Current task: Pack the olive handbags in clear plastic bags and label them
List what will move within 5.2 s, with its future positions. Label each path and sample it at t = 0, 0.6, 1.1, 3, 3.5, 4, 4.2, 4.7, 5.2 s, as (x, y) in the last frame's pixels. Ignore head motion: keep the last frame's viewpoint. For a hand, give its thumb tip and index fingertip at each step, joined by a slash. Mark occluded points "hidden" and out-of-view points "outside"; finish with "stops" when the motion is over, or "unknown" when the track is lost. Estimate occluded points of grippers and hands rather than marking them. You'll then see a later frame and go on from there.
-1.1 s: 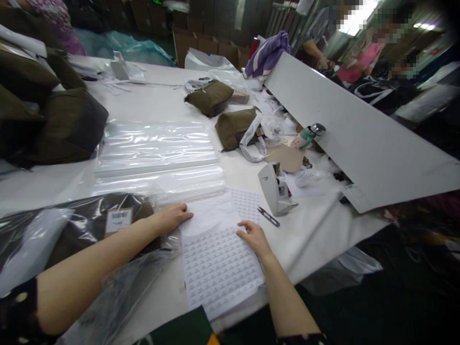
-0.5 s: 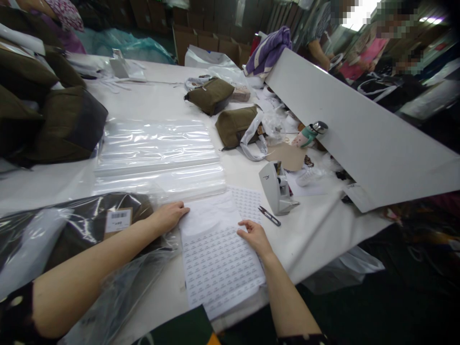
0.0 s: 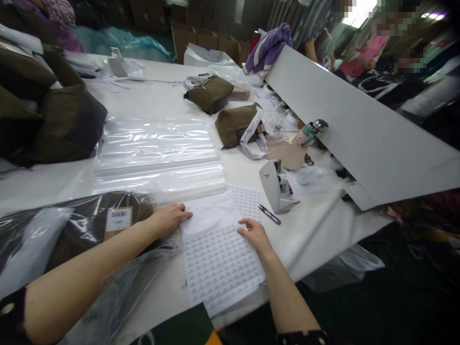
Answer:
sheet of sticker labels: (219, 251) (220, 251) (221, 251) (220, 244) (218, 247) (215, 252) (215, 252) (216, 251) (202, 256)
left hand: (180, 216)/(192, 217) (181, 220)/(193, 220) (181, 223)/(194, 223) (195, 219)/(184, 209) (200, 219)/(200, 217) (198, 219)/(197, 217) stops
right hand: (239, 230)/(238, 224) (239, 230)/(238, 224) (239, 230)/(238, 224) (246, 233)/(247, 225) (244, 232)/(244, 221) (244, 232)/(243, 227) (243, 233)/(244, 231) (244, 232)/(243, 233) (261, 226)/(263, 226)

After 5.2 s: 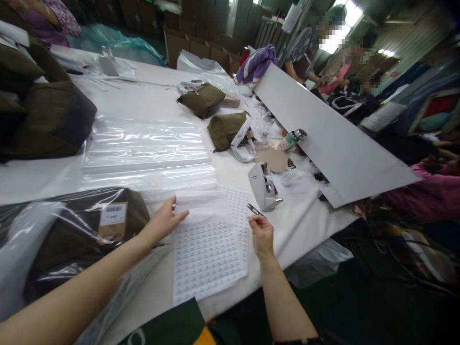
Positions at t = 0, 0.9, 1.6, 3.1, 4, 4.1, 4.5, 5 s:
olive handbag in clear plastic bag: (78, 241) (69, 265) (71, 267) (51, 241) outside outside (43, 222) (60, 234)
right hand: (249, 220)/(250, 220) outside outside (94, 174)/(115, 192) outside/(66, 31) unknown

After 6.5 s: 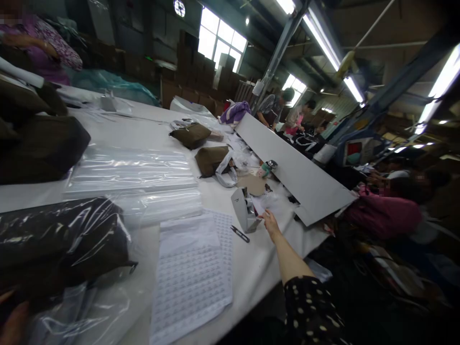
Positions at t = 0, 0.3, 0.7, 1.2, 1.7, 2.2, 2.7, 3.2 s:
olive handbag in clear plastic bag: (65, 247) (65, 247) (65, 247) (36, 269) (23, 280) (41, 262) (22, 284) (20, 295)
right hand: (262, 212)/(263, 209) (255, 214)/(258, 209) (261, 226)/(264, 232) (129, 247)/(140, 247) outside (130, 317)/(116, 325) (82, 320)/(69, 322) outside

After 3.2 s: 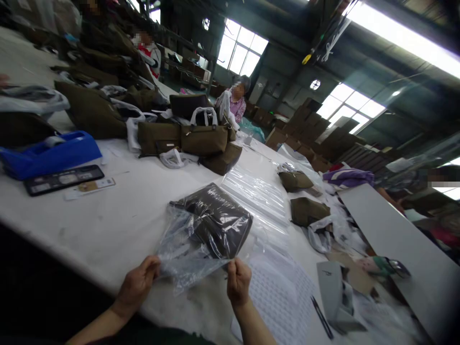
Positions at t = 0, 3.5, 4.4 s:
olive handbag in clear plastic bag: (212, 223) (206, 231) (205, 233)
left hand: (155, 267)/(156, 273) (192, 245)/(193, 226) (192, 247)/(195, 231)
right hand: (233, 264)/(228, 276) (273, 255)/(276, 265) (198, 226)/(202, 208)

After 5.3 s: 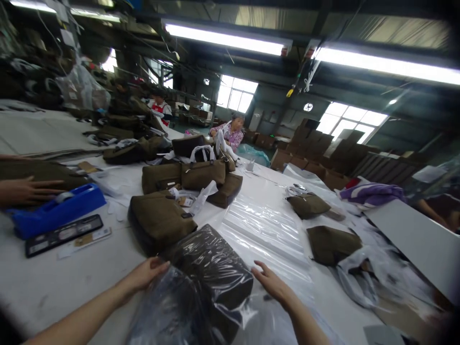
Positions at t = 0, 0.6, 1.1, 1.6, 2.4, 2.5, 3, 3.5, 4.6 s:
olive handbag in clear plastic bag: (205, 278) (231, 303) hidden hidden hidden hidden hidden hidden hidden
olive handbag with white-wrapped handles: (161, 220) (161, 220) (161, 220) (161, 220) (161, 220) (161, 220) (164, 222) (157, 215) (189, 284)
left hand: (169, 259)/(165, 261) (208, 305)/(207, 277) unknown

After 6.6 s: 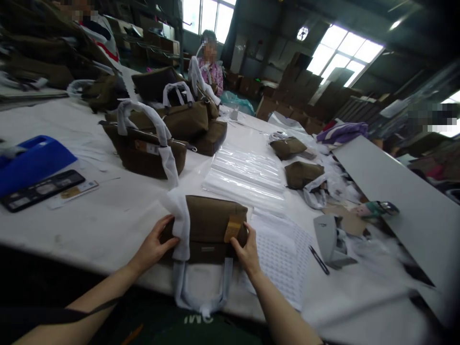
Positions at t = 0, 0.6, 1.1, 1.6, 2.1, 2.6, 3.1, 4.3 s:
olive handbag with white-wrapped handles: (206, 230) (209, 223) (205, 223) (205, 219) (207, 219) (208, 222) (203, 223) (213, 223)
left hand: (178, 237)/(174, 218) (180, 231)/(178, 219) (180, 233)/(182, 230) (173, 222)/(164, 211) (176, 218)/(177, 207) (177, 210)/(171, 197) (184, 206)/(181, 202) (197, 218)/(192, 207)
right hand: (235, 238)/(245, 223) (197, 239)/(199, 224) (174, 247)/(174, 241) unknown

